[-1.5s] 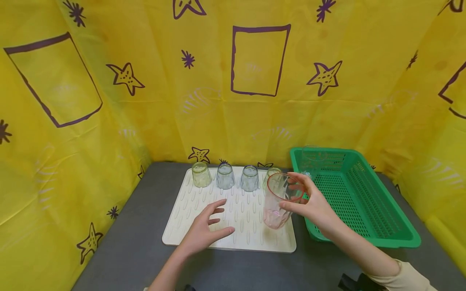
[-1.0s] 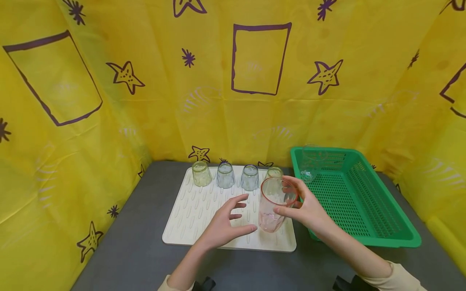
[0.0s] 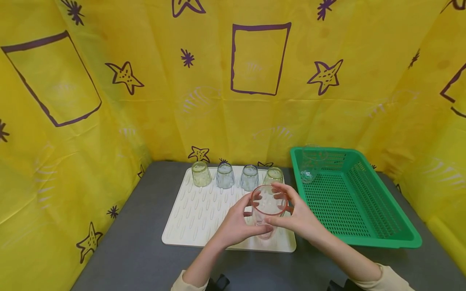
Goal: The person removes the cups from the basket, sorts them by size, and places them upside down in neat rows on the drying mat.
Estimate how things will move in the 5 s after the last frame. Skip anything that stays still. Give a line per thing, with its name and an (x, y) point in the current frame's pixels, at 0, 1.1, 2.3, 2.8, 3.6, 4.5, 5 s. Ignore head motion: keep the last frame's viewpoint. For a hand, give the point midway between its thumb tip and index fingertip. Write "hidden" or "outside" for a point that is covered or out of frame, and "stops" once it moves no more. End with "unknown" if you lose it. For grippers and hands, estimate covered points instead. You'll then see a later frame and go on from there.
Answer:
left hand: (265, 210) (258, 208) (249, 202) (250, 202) (243, 201) (246, 210) (243, 209)
right hand: (267, 201) (272, 200) (269, 212) (269, 213) (273, 219) (274, 222) (278, 214)

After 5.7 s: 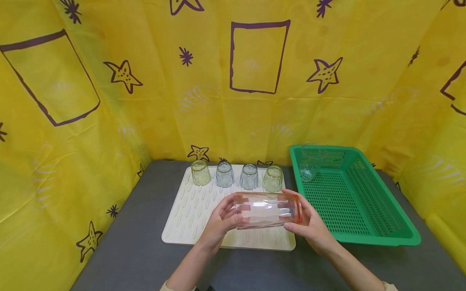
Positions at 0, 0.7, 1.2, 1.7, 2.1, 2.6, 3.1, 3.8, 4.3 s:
tall pink translucent cup: (267, 210) (266, 209) (265, 210) (264, 208) (262, 207) (258, 204) (246, 201) (222, 201) (208, 202)
left hand: (240, 206) (238, 205) (237, 206) (228, 210) (200, 214) (176, 222) (167, 226) stops
right hand: (281, 208) (279, 209) (278, 209) (275, 206) (274, 204) (269, 200) (255, 198) (228, 196) (211, 195)

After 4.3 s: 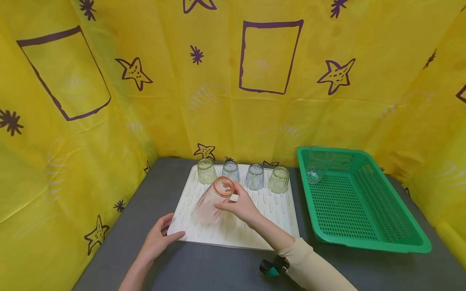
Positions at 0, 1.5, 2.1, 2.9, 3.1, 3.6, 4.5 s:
tall pink translucent cup: (214, 200) (197, 198) stops
right hand: (217, 194) (192, 192) (191, 193) (198, 194) (203, 194) (224, 191) (258, 192)

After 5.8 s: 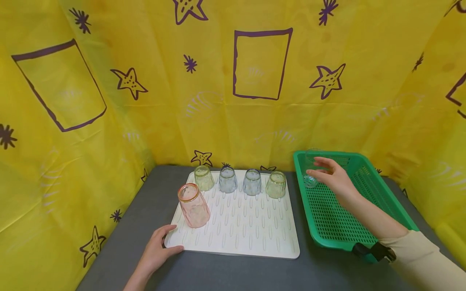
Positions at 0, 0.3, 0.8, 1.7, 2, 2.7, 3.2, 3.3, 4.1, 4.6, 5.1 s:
tall clear cup: (312, 169) (312, 169) (312, 169) (315, 169) (314, 169) (315, 169) (318, 168) (318, 168) (326, 168) (324, 170) (313, 178)
right hand: (311, 164) (317, 158) (324, 155) (321, 157) (319, 157) (321, 158) (325, 156) (326, 156) (335, 154) (333, 157) (320, 165)

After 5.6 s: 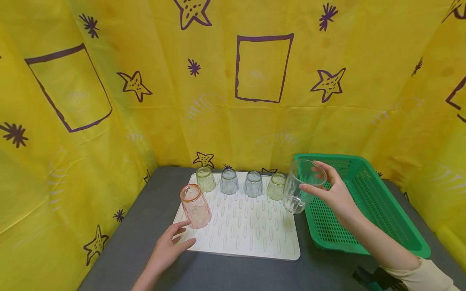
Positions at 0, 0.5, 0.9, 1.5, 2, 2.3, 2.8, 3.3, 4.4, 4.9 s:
tall clear cup: (302, 187) (293, 193) (284, 199) (274, 208) (268, 214) (265, 216) (265, 219) (262, 218) (259, 211) (260, 211)
left hand: (190, 232) (216, 223) (239, 220) (256, 219) (262, 221) (263, 219) (263, 221) (260, 220) (252, 212) (253, 214)
right hand: (308, 172) (296, 180) (287, 186) (274, 197) (268, 203) (265, 205) (264, 206) (267, 204) (267, 217) (266, 218)

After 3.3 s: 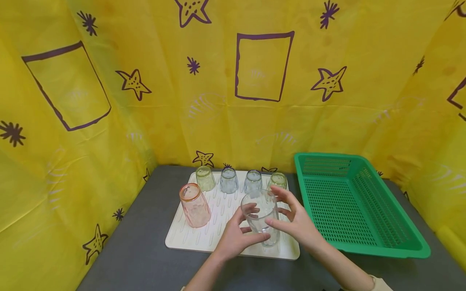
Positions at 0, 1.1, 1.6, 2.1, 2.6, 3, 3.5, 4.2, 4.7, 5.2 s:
left hand: (260, 220) (251, 212) (253, 213) (245, 209) (238, 207) (240, 215) (239, 214) (239, 211) (239, 211) (227, 215)
right hand: (267, 203) (266, 217) (266, 218) (267, 219) (268, 224) (267, 229) (270, 224) (276, 214) (274, 215) (268, 213)

